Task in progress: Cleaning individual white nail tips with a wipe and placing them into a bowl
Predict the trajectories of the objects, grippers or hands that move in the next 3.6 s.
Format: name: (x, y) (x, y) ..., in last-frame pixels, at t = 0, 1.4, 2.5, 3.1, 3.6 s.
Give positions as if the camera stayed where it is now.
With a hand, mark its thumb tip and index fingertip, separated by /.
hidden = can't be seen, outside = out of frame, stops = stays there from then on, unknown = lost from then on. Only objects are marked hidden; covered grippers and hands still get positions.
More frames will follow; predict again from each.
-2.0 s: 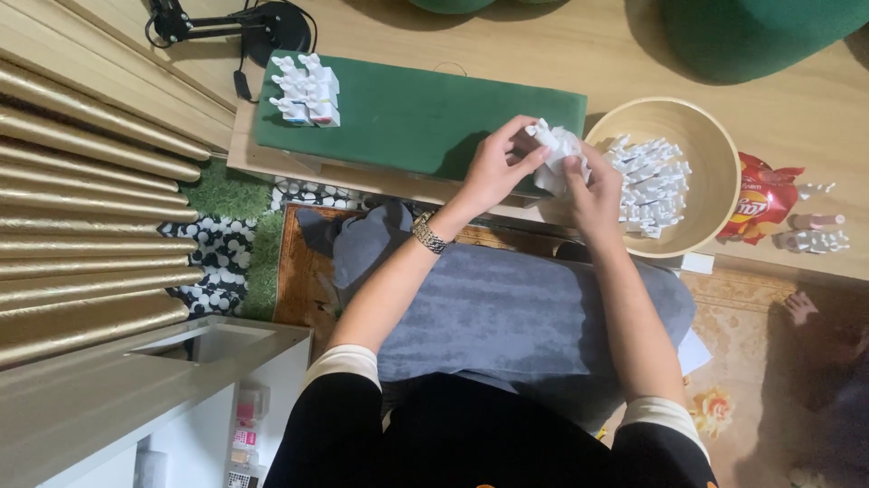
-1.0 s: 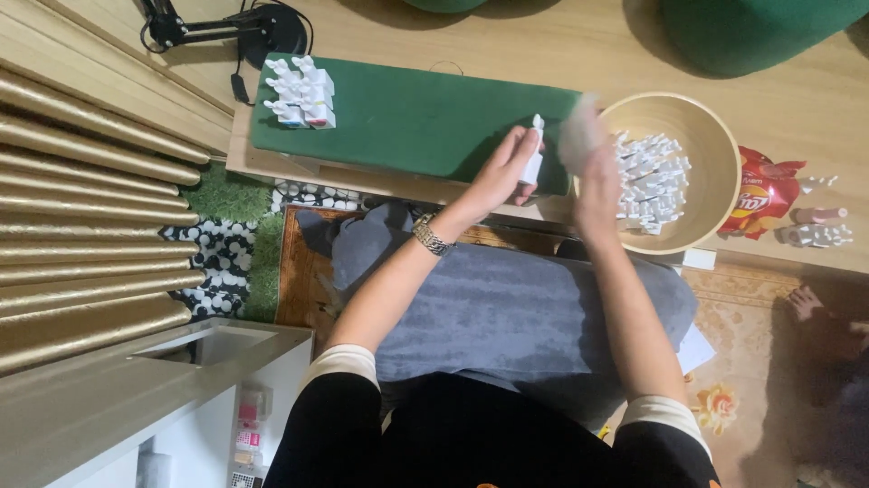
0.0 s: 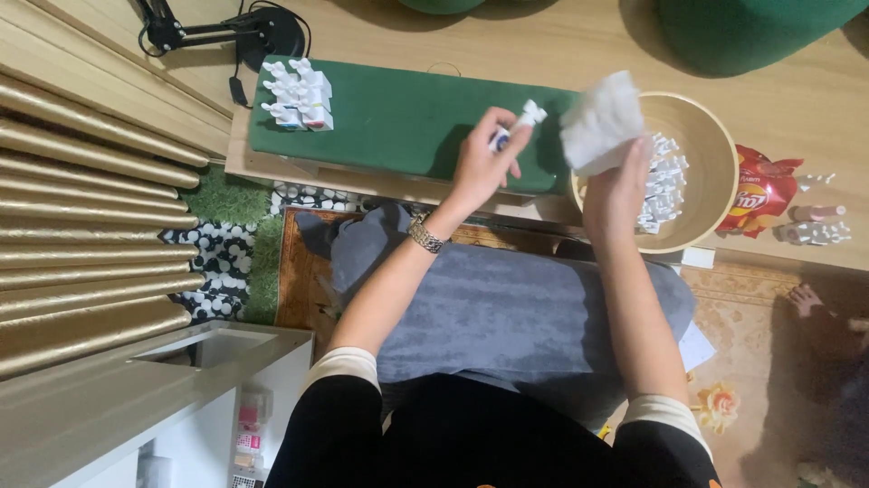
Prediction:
small white bottle with blue label: (515, 127) (506, 116) hidden (499, 118) (527, 171)
white wipe: (602, 125) (575, 134) (526, 128) (548, 166) (542, 129)
left hand: (526, 133)/(519, 127) (526, 126)/(507, 95) (513, 117)/(524, 118) (500, 110)/(493, 101) (535, 142)/(549, 155)
right hand: (647, 128)/(638, 114) (623, 135)/(611, 126) (509, 182)/(500, 153) (578, 135)/(582, 144) (538, 158)/(534, 114)

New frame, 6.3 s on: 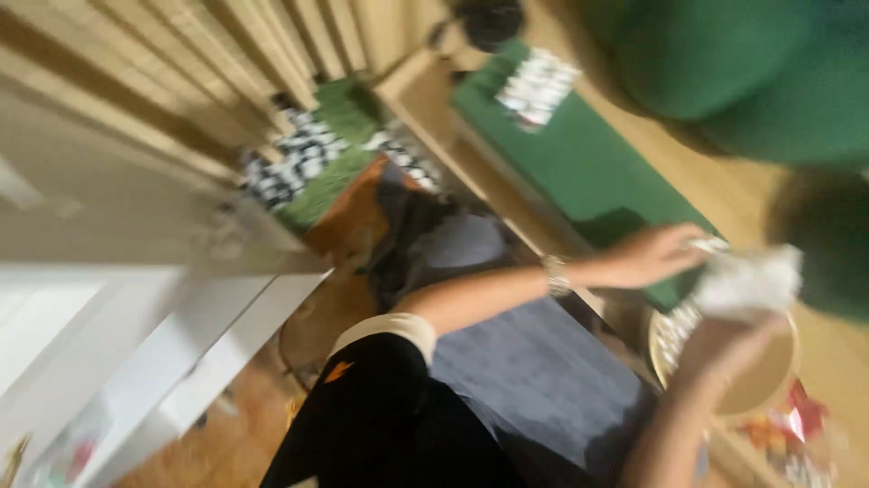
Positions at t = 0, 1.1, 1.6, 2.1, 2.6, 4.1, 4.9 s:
small white bottle with blue label: (703, 245) (700, 287) (682, 270) (686, 274) (672, 284) (681, 281) (685, 287)
white wipe: (747, 282) (712, 304) (717, 288) (734, 288) (700, 295) (735, 310) (717, 313)
left hand: (706, 254)/(714, 244) (723, 258)/(717, 253) (700, 240)/(692, 241) (706, 241)/(700, 255) (705, 255)/(699, 271) (703, 248)/(701, 268) (709, 254)/(704, 273)
right hand: (776, 307)/(775, 271) (759, 316)/(730, 308) (755, 314)/(724, 267) (747, 312)/(743, 276) (705, 294)/(711, 292) (729, 299)/(735, 301) (698, 294)/(726, 295)

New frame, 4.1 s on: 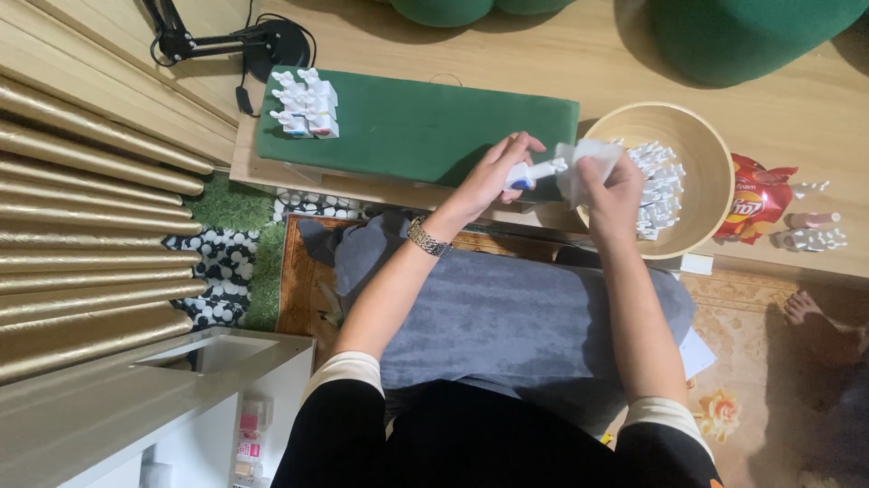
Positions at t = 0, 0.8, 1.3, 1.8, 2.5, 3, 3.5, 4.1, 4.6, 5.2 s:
small white bottle with blue label: (531, 174) (536, 177) (527, 152) (527, 157) (525, 148) (538, 153) (474, 103) (411, 96) (398, 96) (347, 89)
white wipe: (587, 167) (577, 179) (580, 160) (558, 131) (579, 152) (557, 150) (533, 165) (531, 167) (530, 170) (537, 165)
left hand: (522, 136)/(542, 149) (528, 138)/(546, 152) (560, 174)/(538, 146) (543, 164)/(535, 146) (541, 154)/(539, 152) (550, 173)/(543, 146) (491, 110)/(481, 96) (415, 103)/(415, 82) (395, 94)/(387, 68) (310, 84)/(338, 69)
right hand: (574, 161)/(583, 159) (550, 175)/(574, 158) (630, 136)/(595, 124) (583, 153)/(580, 125) (607, 139)/(604, 131) (564, 168)/(561, 165) (548, 176)/(550, 182) (549, 171)/(549, 176) (549, 171)/(550, 175) (560, 165)/(559, 171)

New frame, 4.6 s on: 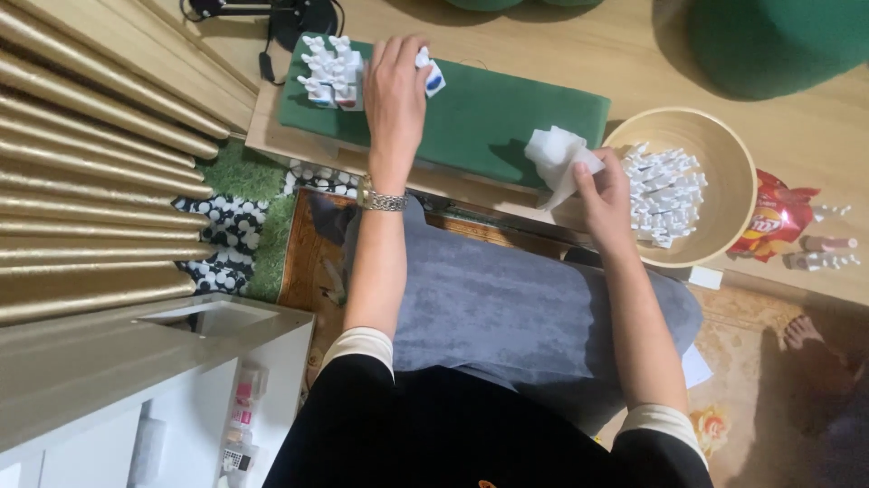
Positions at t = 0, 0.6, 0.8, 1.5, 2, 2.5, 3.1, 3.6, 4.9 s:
small white bottle with blue label: (430, 75) (380, 63) (374, 66) (366, 63) stops
white wipe: (559, 161) (567, 157) (576, 159) (822, 123) hidden hidden hidden hidden (602, 151)
small white bottle with peach label: hidden hidden hidden hidden hidden hidden hidden (597, 284) (551, 153)
left hand: (429, 70)/(425, 42) (345, 52)/(375, 39) (339, 58)/(367, 47) (528, 99)/(524, 77) (549, 161)/(547, 129) (546, 164)/(544, 134) (547, 192)/(548, 152) (529, 263)/(572, 243) (554, 182)/(548, 144)
right hand: (579, 164)/(578, 169) (591, 158)/(588, 166) (601, 160)/(598, 165) (788, 156)/(812, 140) (636, 156)/(639, 151) (628, 155)/(632, 153) (654, 145)/(656, 148) (596, 281)/(616, 308) (626, 162)/(618, 158)

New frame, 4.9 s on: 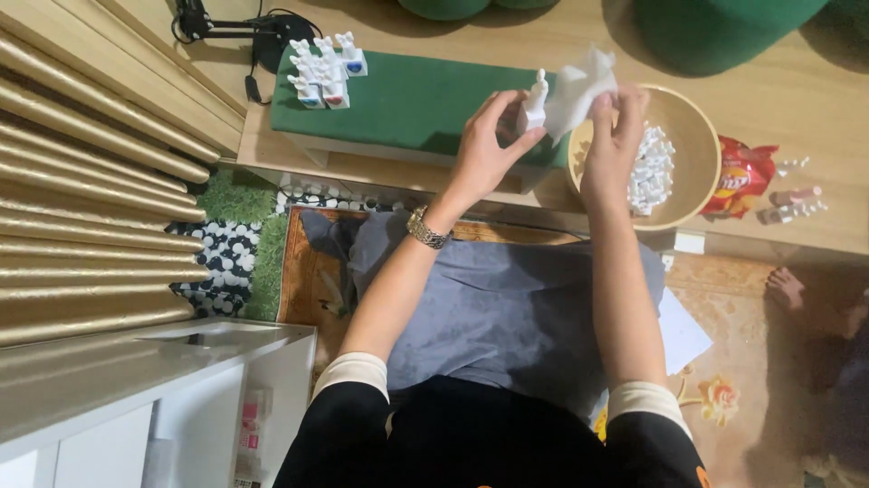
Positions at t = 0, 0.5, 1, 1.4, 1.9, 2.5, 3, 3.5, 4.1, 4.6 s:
white wipe: (581, 92) (551, 84) (547, 98) (518, 152) (507, 207) (488, 236) (517, 210) (522, 196) (522, 188) (519, 186)
small white bottle with peach label: (535, 104) (540, 86) (544, 111) (520, 160) (501, 214) (486, 254) (508, 223) (510, 197) (506, 196) hidden
left hand: (541, 130)/(531, 97) (547, 108)/(536, 76) (547, 130)/(540, 97) (531, 175)/(516, 151) (509, 225)/(497, 202) (493, 265)/(482, 244) (503, 241)/(503, 213) (503, 214)/(506, 192) (503, 205)/(512, 190) (516, 209)/(519, 195)
right hand: (604, 97)/(596, 98) (572, 100)/(568, 105) (552, 119)/(552, 102) (543, 172)/(534, 158) (526, 219)/(516, 211) (503, 245)/(492, 242) (504, 224)/(509, 215) (506, 207)/(515, 198) (515, 201)/(515, 193) (520, 196)/(514, 199)

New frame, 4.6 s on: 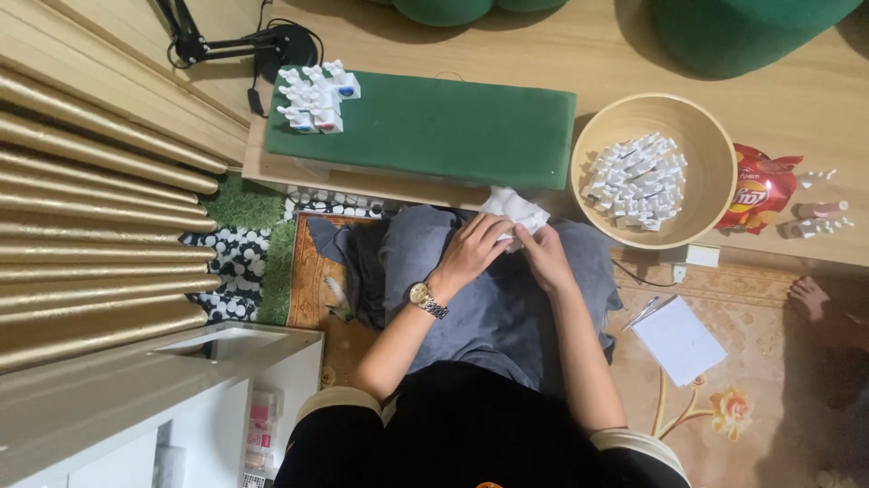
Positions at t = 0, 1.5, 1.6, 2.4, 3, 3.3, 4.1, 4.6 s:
white wipe: (516, 211) (556, 254) (563, 263) (535, 277) (572, 137) (568, 117) (563, 151) (567, 135)
small white bottle with peach label: hidden (525, 263) (530, 274) (522, 263) (552, 144) (551, 126) (535, 156) (522, 156)
left hand: (511, 237)/(513, 224) (519, 280)/(529, 252) (521, 290)/(532, 262) (512, 279)/(519, 247) (539, 172)/(552, 124) (539, 155)/(544, 112) (539, 159)/(542, 145) (527, 146)/(521, 139)
right hand: (517, 223)/(511, 223) (530, 259)/(547, 240) (534, 274)/(554, 249) (505, 295)/(522, 262) (536, 162)/(549, 133) (536, 141)/(543, 131) (531, 176)/(550, 165) (566, 139)/(568, 144)

